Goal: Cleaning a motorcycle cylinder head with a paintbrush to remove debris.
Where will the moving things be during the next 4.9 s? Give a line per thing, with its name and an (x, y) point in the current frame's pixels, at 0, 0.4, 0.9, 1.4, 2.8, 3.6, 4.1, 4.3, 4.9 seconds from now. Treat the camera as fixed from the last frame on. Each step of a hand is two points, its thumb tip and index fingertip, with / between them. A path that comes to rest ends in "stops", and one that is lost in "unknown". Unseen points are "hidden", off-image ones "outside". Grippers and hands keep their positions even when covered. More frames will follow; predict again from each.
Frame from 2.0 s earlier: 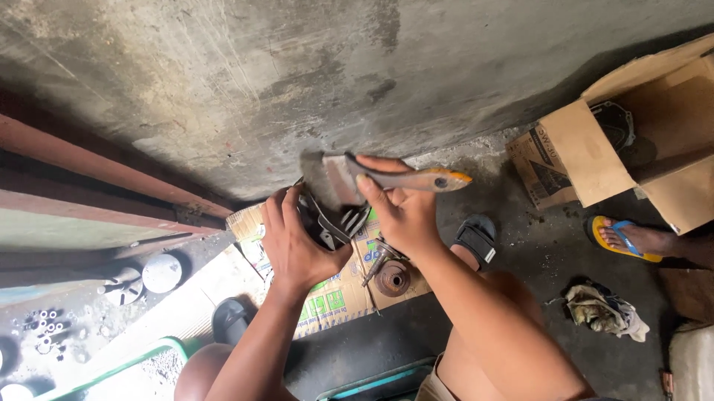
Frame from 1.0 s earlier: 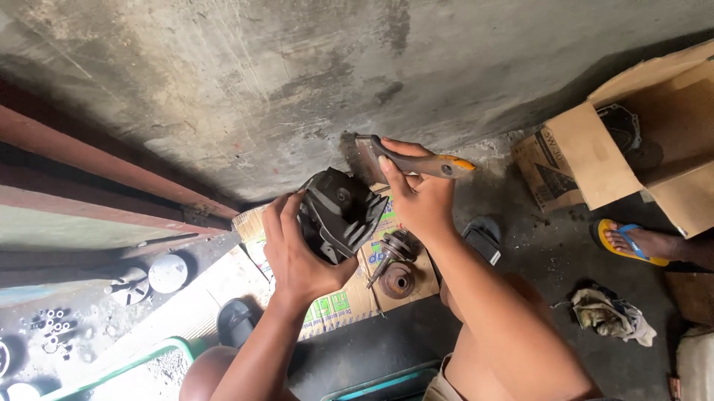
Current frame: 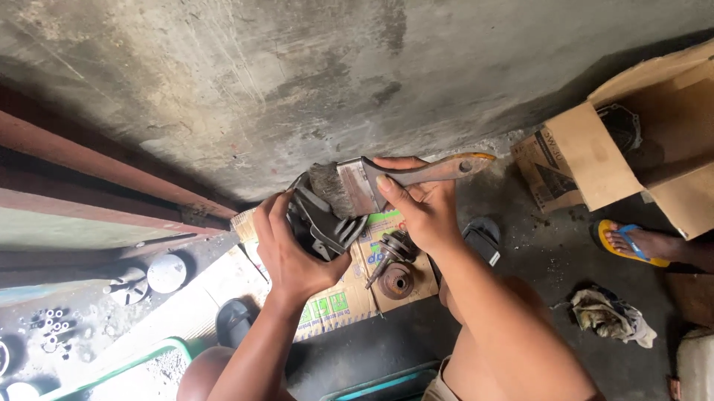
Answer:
grey metal cylinder head: (325, 219) (329, 215) (324, 218) (320, 224) (311, 209) stops
paintbrush with orange-tipped handle: (385, 182) (391, 175) (389, 178) (388, 175) (393, 166) (393, 170) (411, 171) (402, 174) (396, 184)
left hand: (344, 248)/(289, 192) (344, 247)/(296, 193) (342, 244)/(289, 190) (343, 242)/(295, 192) (296, 224)/(260, 195) (299, 222)/(274, 195) (299, 223)/(270, 196) (303, 223)/(276, 197) (299, 222)/(263, 195)
right hand: (381, 178)/(375, 162) (376, 176)/(373, 162) (381, 170)/(380, 156) (381, 172)/(381, 155) (434, 181)/(413, 133) (398, 175)/(396, 151) (416, 167)/(408, 153) (403, 172)/(400, 159) (398, 175)/(393, 168)

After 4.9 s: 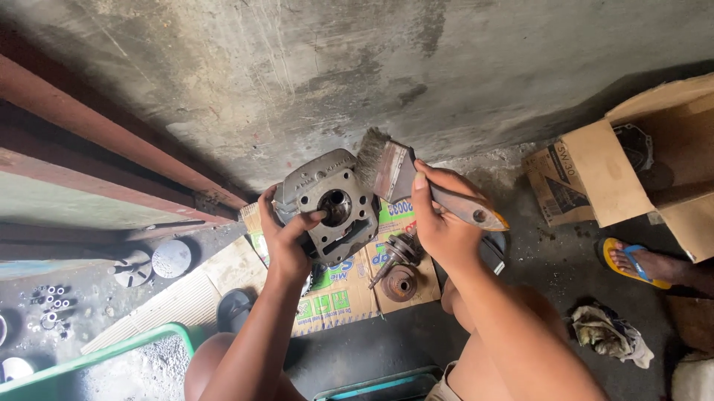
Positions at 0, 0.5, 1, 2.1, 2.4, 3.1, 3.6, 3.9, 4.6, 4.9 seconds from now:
grey metal cylinder head: (330, 207) (335, 208) (309, 190) (295, 187) (303, 185) (302, 185) (305, 184) (305, 188) (311, 179) (320, 194)
paintbrush with orange-tipped handle: (418, 184) (429, 178) (411, 194) (381, 214) (385, 228) (395, 207) (400, 200) (412, 194) (376, 221) (398, 195)
left hand: (315, 216)/(279, 186) (318, 216)/(286, 186) (287, 200)/(272, 187) (278, 194)/(266, 187) (287, 196)/(262, 184) (290, 191)/(266, 180) (294, 190)/(268, 179) (292, 194)/(268, 183) (298, 199)/(269, 188) (306, 201)/(276, 183)
right hand: (421, 176)/(417, 168) (429, 170)/(426, 162) (406, 193)/(402, 187) (378, 218)/(368, 210) (377, 221)/(371, 218) (389, 196)/(382, 199) (399, 188)/(392, 194) (408, 182)/(400, 183) (375, 216)/(369, 214) (397, 192)/(393, 190)

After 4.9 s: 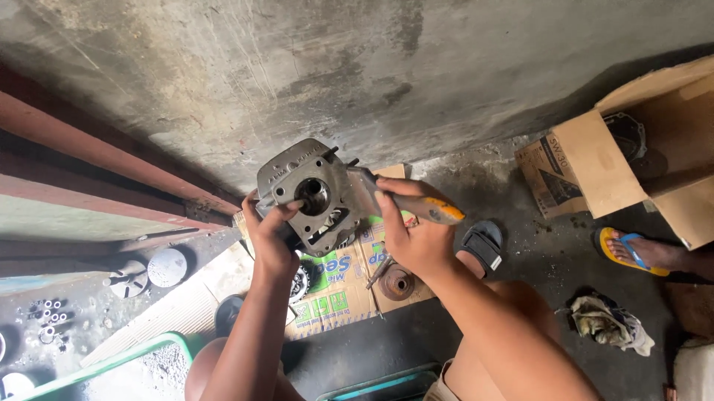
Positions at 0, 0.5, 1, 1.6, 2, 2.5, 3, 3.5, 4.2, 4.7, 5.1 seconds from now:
grey metal cylinder head: (310, 197) (316, 206) (327, 214) (324, 215) (314, 210) (331, 208) (343, 228) (347, 226) (350, 219) (359, 229) (355, 230)
paintbrush with orange-tipped handle: (385, 196) (376, 207) (400, 187) (414, 170) (393, 196) (402, 182) (395, 180) (391, 186) (402, 172) (410, 168) (404, 174)
left hand: (295, 205)/(266, 187) (322, 218)/(278, 188) (332, 221)/(280, 188) (342, 225)/(281, 188) (343, 229)/(281, 184) (354, 244)/(299, 190) (354, 257)/(312, 196) (358, 257)/(317, 197) (360, 258)/(315, 198) (363, 265)/(326, 205) (362, 263)/(322, 203)
right hand: (384, 193)/(379, 191) (375, 200)/(370, 202) (392, 185)/(389, 180) (412, 162)/(409, 155) (400, 193)/(395, 193) (395, 176)/(391, 170) (411, 169)/(404, 169) (393, 182)/(389, 177) (400, 168)/(398, 162) (409, 160)/(406, 158) (412, 166)/(408, 163)

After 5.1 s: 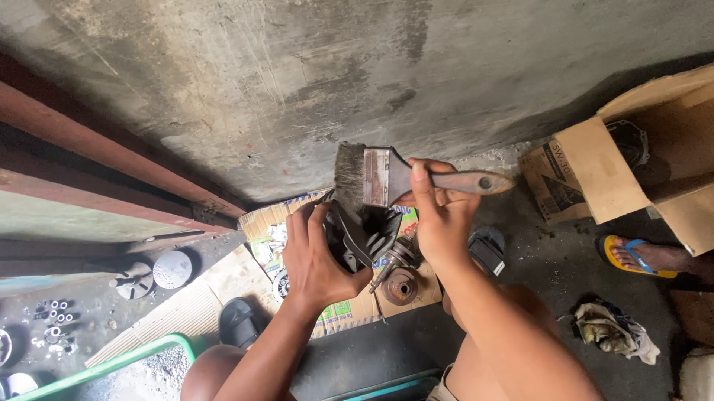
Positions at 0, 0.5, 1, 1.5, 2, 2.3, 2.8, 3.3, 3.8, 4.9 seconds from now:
grey metal cylinder head: (358, 233) (362, 231) (348, 221) (345, 224) (353, 227) (354, 224) (344, 225) (361, 233) (359, 238) (365, 234)
paintbrush with orange-tipped handle: (407, 178) (413, 170) (404, 181) (397, 201) (407, 183) (403, 182) (400, 192) (416, 167) (403, 182) (418, 167)
left hand: (365, 265)/(326, 206) (368, 268)/(332, 206) (359, 258)/(315, 200) (360, 257)/(320, 201) (365, 260)/(328, 202) (365, 263)/(324, 203) (361, 258)/(321, 201) (368, 268)/(330, 208) (368, 267)/(331, 210) (376, 267)/(345, 211)
right hand: (415, 170)/(411, 167) (412, 161)/(410, 158) (396, 175)/(396, 173) (391, 194)/(388, 202) (406, 174)/(402, 179) (391, 175)/(389, 177) (397, 186)/(393, 187) (425, 159)/(417, 164) (414, 174)/(405, 179) (420, 163)/(414, 165)

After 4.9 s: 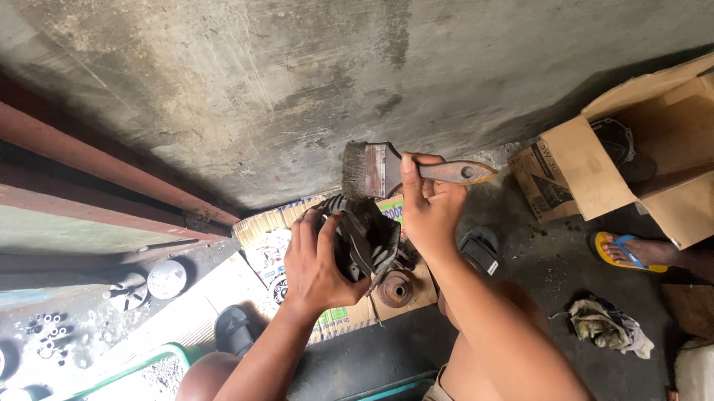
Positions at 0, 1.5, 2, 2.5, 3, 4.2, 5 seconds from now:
grey metal cylinder head: (357, 236) (311, 214) (315, 216) (295, 206) (283, 203) (303, 206) (301, 201)
paintbrush with orange-tipped handle: (406, 169) (376, 213) (399, 182) (404, 182) (380, 214) (362, 201) (351, 214)
left hand: (369, 269)/(337, 214) (290, 224)/(265, 202) (301, 226)/(268, 197) (275, 215)/(247, 201) (265, 212)/(253, 197) (296, 215)/(255, 200) (288, 202)/(265, 196)
right hand: (408, 165)/(403, 167) (359, 215)/(353, 208) (398, 183)/(399, 174) (403, 175)/(399, 176) (376, 210)/(374, 208) (370, 207)/(368, 199) (352, 218)/(350, 211)

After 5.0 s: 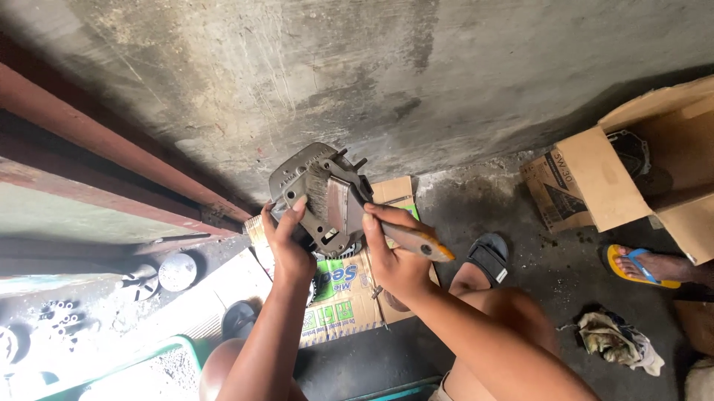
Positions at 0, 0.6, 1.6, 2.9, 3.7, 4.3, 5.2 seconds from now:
grey metal cylinder head: (317, 199) (320, 197) (323, 198) (336, 206) (345, 214) (350, 211) (337, 204)
paintbrush with orange-tipped handle: (368, 214) (362, 219) (363, 218) (388, 192) (394, 191) (421, 173) (408, 188)
left hand: (304, 199)/(281, 193) (294, 193)/(279, 189) (303, 200)/(285, 191) (319, 201)/(297, 189) (337, 216)/(304, 193) (331, 215)/(300, 193) (311, 206)/(291, 187)
right hand: (369, 217)/(368, 211) (362, 226)/(361, 217) (363, 228)/(360, 221) (390, 201)/(391, 190) (389, 196)/(389, 187) (418, 170)/(420, 166) (405, 192)/(406, 183)

